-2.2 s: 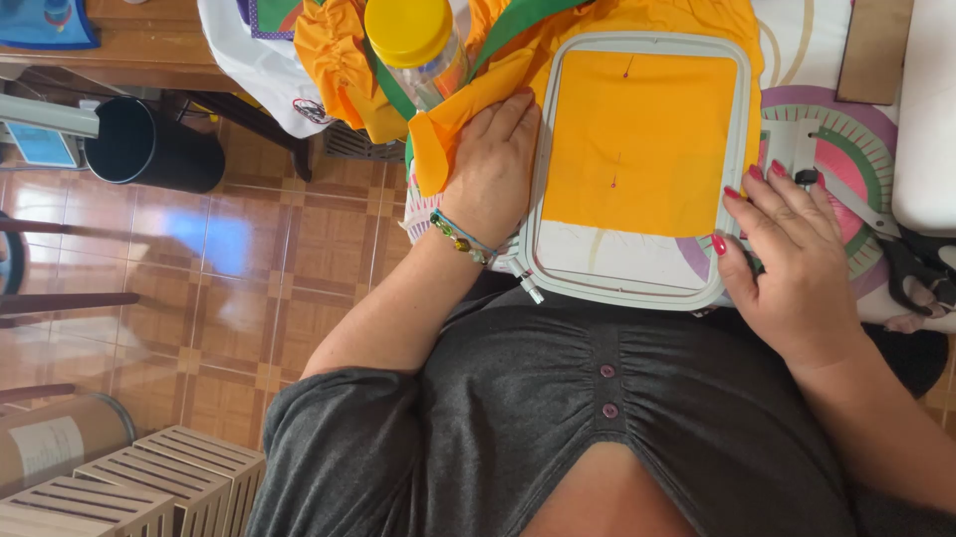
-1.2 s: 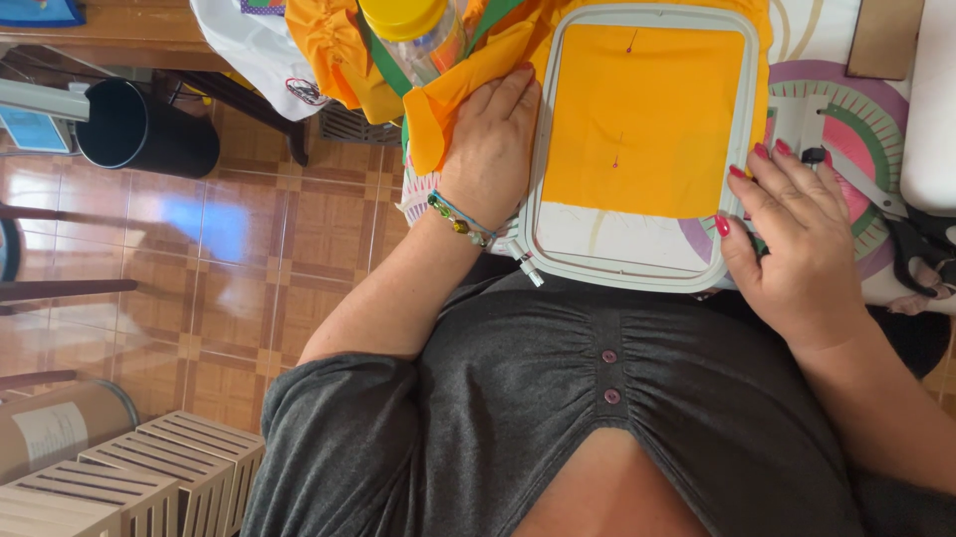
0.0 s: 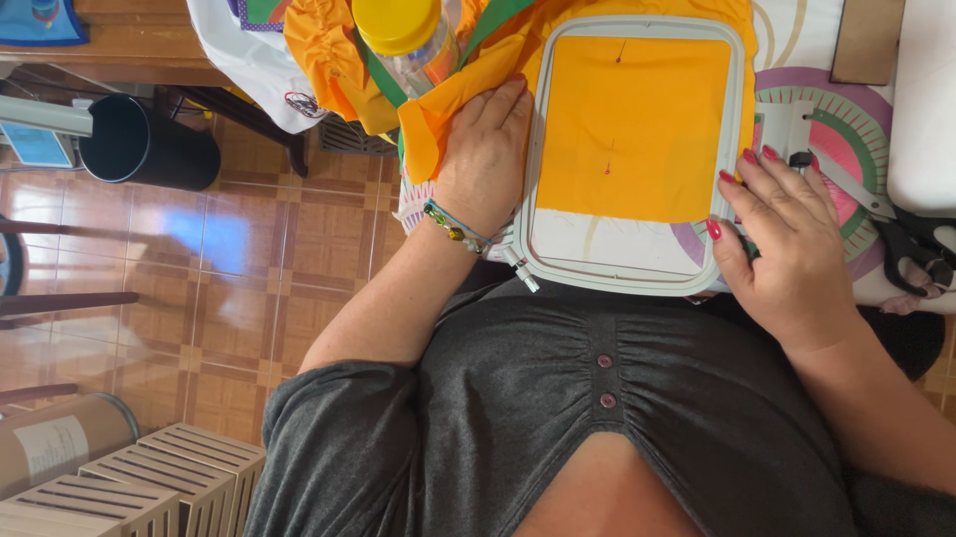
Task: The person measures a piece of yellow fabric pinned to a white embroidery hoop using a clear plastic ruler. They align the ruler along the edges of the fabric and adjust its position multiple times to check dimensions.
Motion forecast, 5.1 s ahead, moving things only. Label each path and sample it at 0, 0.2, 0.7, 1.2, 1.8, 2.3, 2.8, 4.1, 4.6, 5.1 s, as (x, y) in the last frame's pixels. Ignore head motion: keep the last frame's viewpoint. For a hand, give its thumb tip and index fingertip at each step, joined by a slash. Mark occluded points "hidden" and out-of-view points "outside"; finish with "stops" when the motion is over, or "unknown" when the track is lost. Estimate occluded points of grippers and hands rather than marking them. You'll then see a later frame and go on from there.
gray hoop clip: hidden hidden hidden hidden outside (527, 101) (523, 117) (527, 93) stops
left hand: (517, 128)/(529, 91) (517, 128)/(528, 91) (516, 126)/(528, 89) (516, 128)/(528, 89) (521, 129)/(527, 105) (544, 136)/(523, 116) (537, 129)/(518, 112) (536, 132)/(516, 117) (542, 139)/(513, 122) (541, 139)/(513, 124)
right hand: (723, 224)/(725, 185) (722, 223)/(725, 185) (722, 223)/(722, 184) (798, 66)/(761, 65) outside (542, 95)/(536, 91) (524, 101)/(496, 93) (606, 53)/(570, 16) unknown

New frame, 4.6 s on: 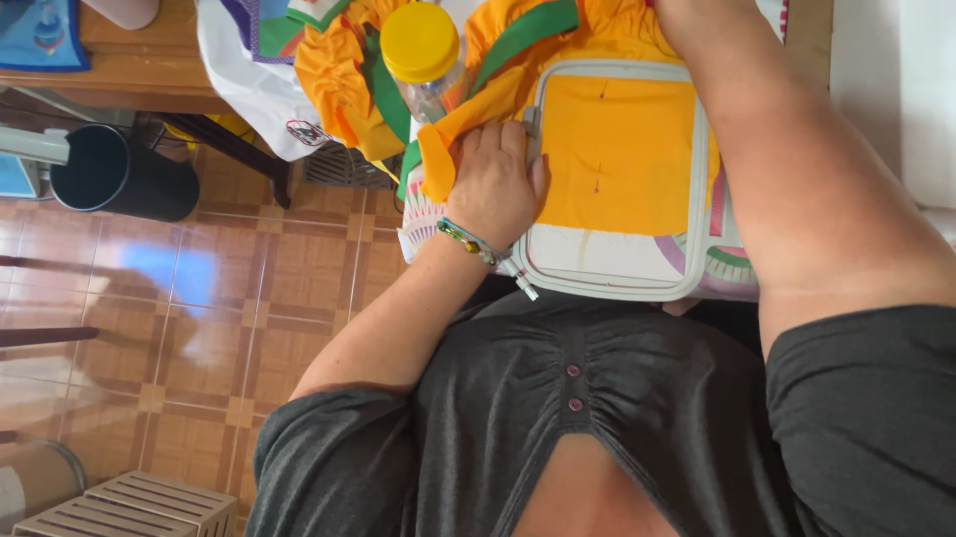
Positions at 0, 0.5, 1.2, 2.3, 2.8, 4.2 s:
gray hoop clip: hidden (694, 30) (727, 148) (720, 111) (719, 114) hidden
left hand: (544, 163)/(519, 147) (544, 163)/(519, 149) (546, 162)/(523, 143) (547, 160)/(524, 117) (547, 162)/(525, 119) (590, 161)/(601, 110)

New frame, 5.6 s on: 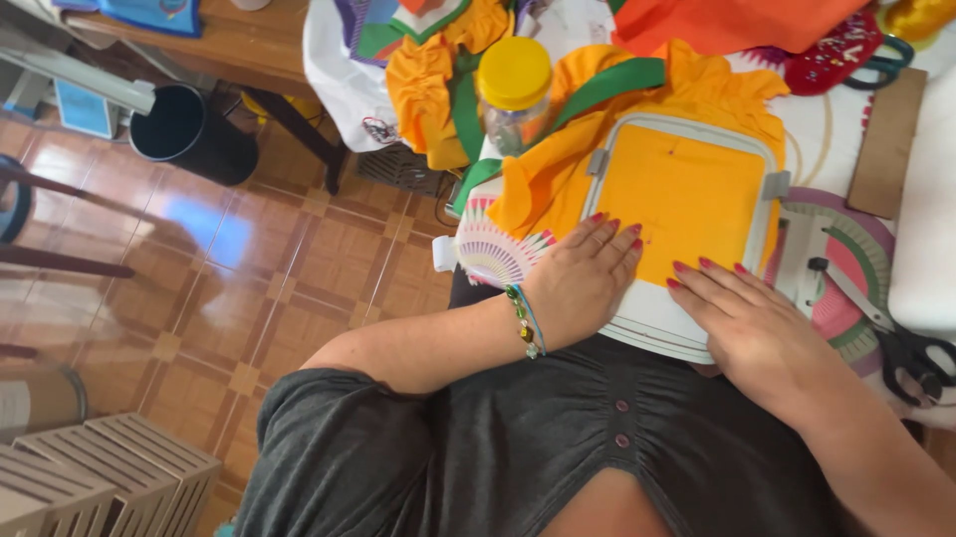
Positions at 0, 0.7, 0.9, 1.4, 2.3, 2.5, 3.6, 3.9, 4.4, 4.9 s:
white ruler with brown back: (887, 143) (887, 143) (887, 143) (887, 143) (913, 166) (888, 181) (833, 183) (953, 183) (899, 304) (788, 303)
left hand: (628, 282)/(642, 246) (607, 318)/(629, 283) (635, 321)/(667, 270) (839, 225)/(866, 186) (894, 252)/(919, 176) (888, 169)/(890, 164) (914, 118)/(885, 83) outside (770, 391)/(776, 387) (682, 388)/(695, 381)
right hand: (712, 352)/(673, 290) (771, 349)/(762, 329) (805, 337)/(795, 321) (837, 330)/(833, 325) (856, 359)/(843, 348) (862, 356)/(850, 347) (807, 313)/(847, 271) (850, 319)/(862, 283) (818, 348)/(812, 297) (749, 337)/(762, 287)

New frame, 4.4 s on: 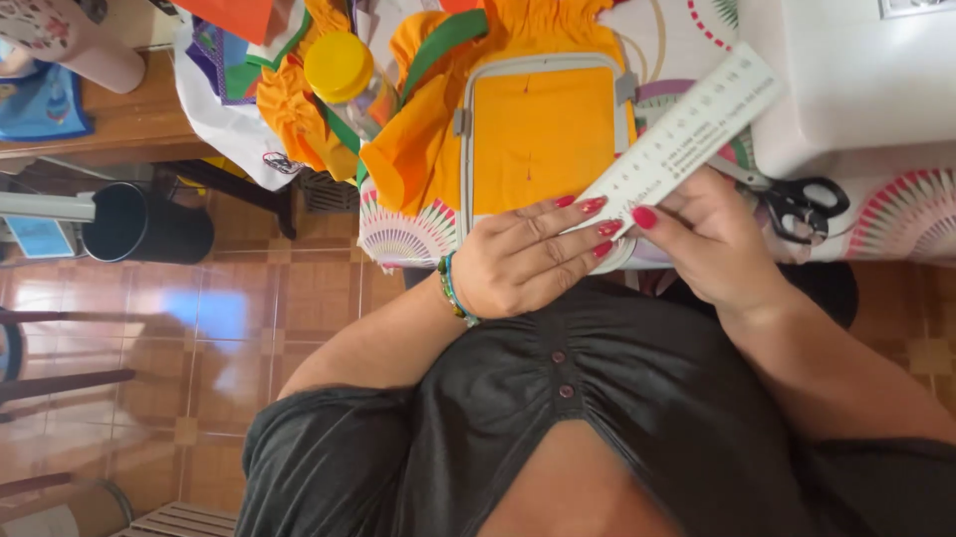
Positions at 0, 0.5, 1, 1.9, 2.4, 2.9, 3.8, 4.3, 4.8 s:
white ruler with brown back: (675, 146) (595, 182) (543, 195) (547, 94) (541, 74) (607, 52) (560, 55) (568, 20) outside
left hand: (592, 260)/(601, 256) (526, 285)/(539, 276) (467, 231)/(482, 226) (569, 182)/(539, 107) (598, 166)/(564, 89) (551, 69)/(564, 18) (528, 66)/(527, 54) (536, 55)/(525, 32) (530, 51)/(518, 38)
right hand: (653, 213)/(636, 171) (606, 226)/(602, 178) (626, 209)/(609, 160) (599, 126)/(594, 79) (595, 102)/(589, 55) (618, 76)/(611, 21) (584, 65)/(574, 41) (570, 9)/outside (555, 45)/(553, 20)

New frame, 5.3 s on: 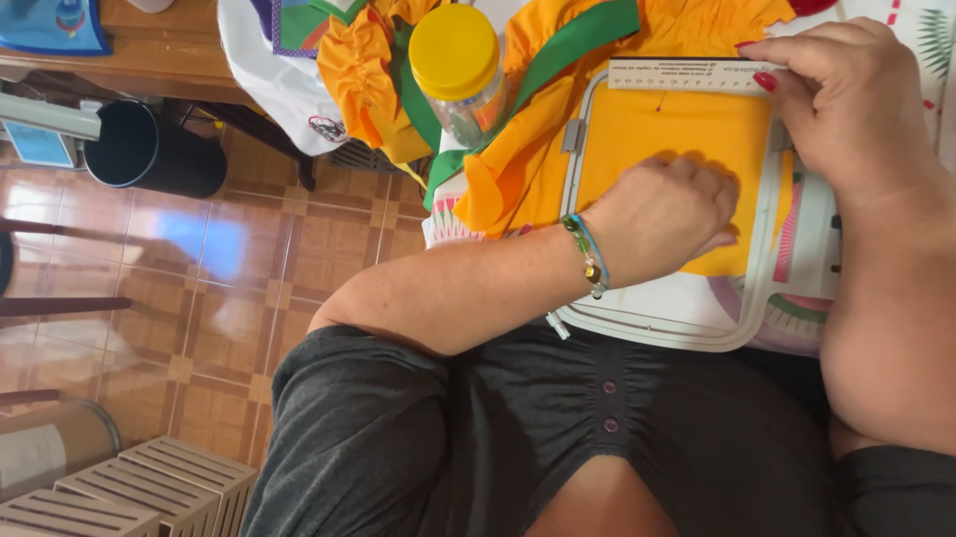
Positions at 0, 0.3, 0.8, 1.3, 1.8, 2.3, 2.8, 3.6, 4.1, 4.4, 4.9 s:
white ruler with brown back: (702, 76) (693, 80) (690, 86) (691, 89) (690, 86) (691, 77) (688, 74) (691, 83) (700, 78) (700, 138) (673, 195)
left hand: (741, 244)/(730, 185) (741, 240)/(715, 147) (734, 254)/(729, 158) (732, 251)/(728, 157) (734, 241)/(719, 144) (728, 240)/(721, 143) (730, 238)/(723, 144) (725, 236)/(721, 141) (720, 231)/(713, 141) (669, 356)/(657, 260) (637, 344)/(610, 252)
right hand: (775, 74)/(748, 45) (764, 80)/(740, 55) (761, 86)/(732, 63) (758, 88)/(731, 68) (754, 88)/(730, 64) (765, 63)/(742, 43) (763, 54)/(740, 36) (752, 79)/(736, 59) (761, 72)/(747, 49) (771, 141)/(758, 119) (732, 199)/(723, 181)

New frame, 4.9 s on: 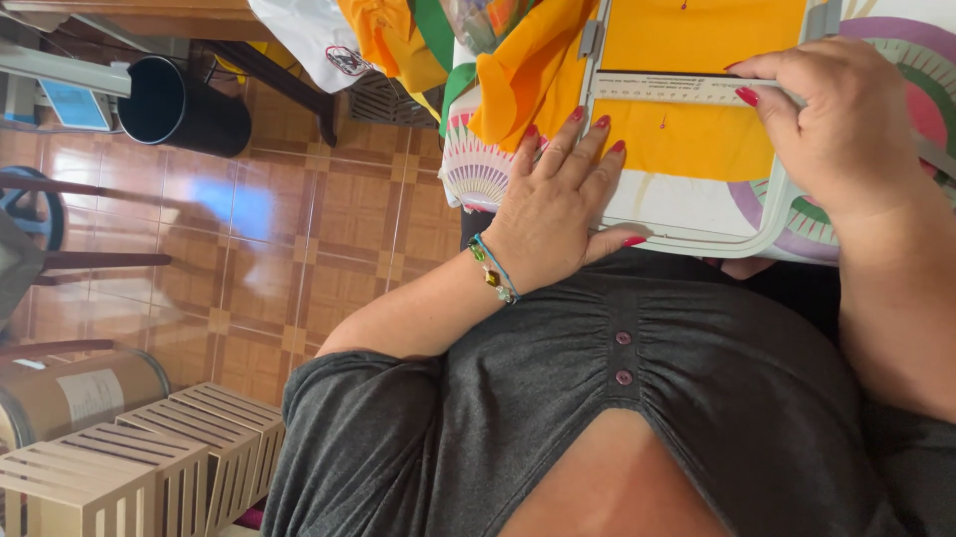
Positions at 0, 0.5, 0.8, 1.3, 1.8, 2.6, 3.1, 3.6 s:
white ruler with brown back: (690, 90) (693, 92) (691, 93) (690, 91) (689, 91) (689, 90) (689, 93) outside
left hand: (646, 238)/(621, 147) (645, 239)/(620, 150) (644, 237)/(621, 149) (686, 215)/(651, 123) (689, 211)/(654, 116) (690, 211)/(657, 118) stops
right hand: (753, 89)/(744, 68) (756, 94)/(741, 73) (755, 94)/(742, 72) (754, 92)/(742, 68) (753, 92)/(741, 68) (754, 90)/(738, 65) (756, 93)/(739, 66) outside

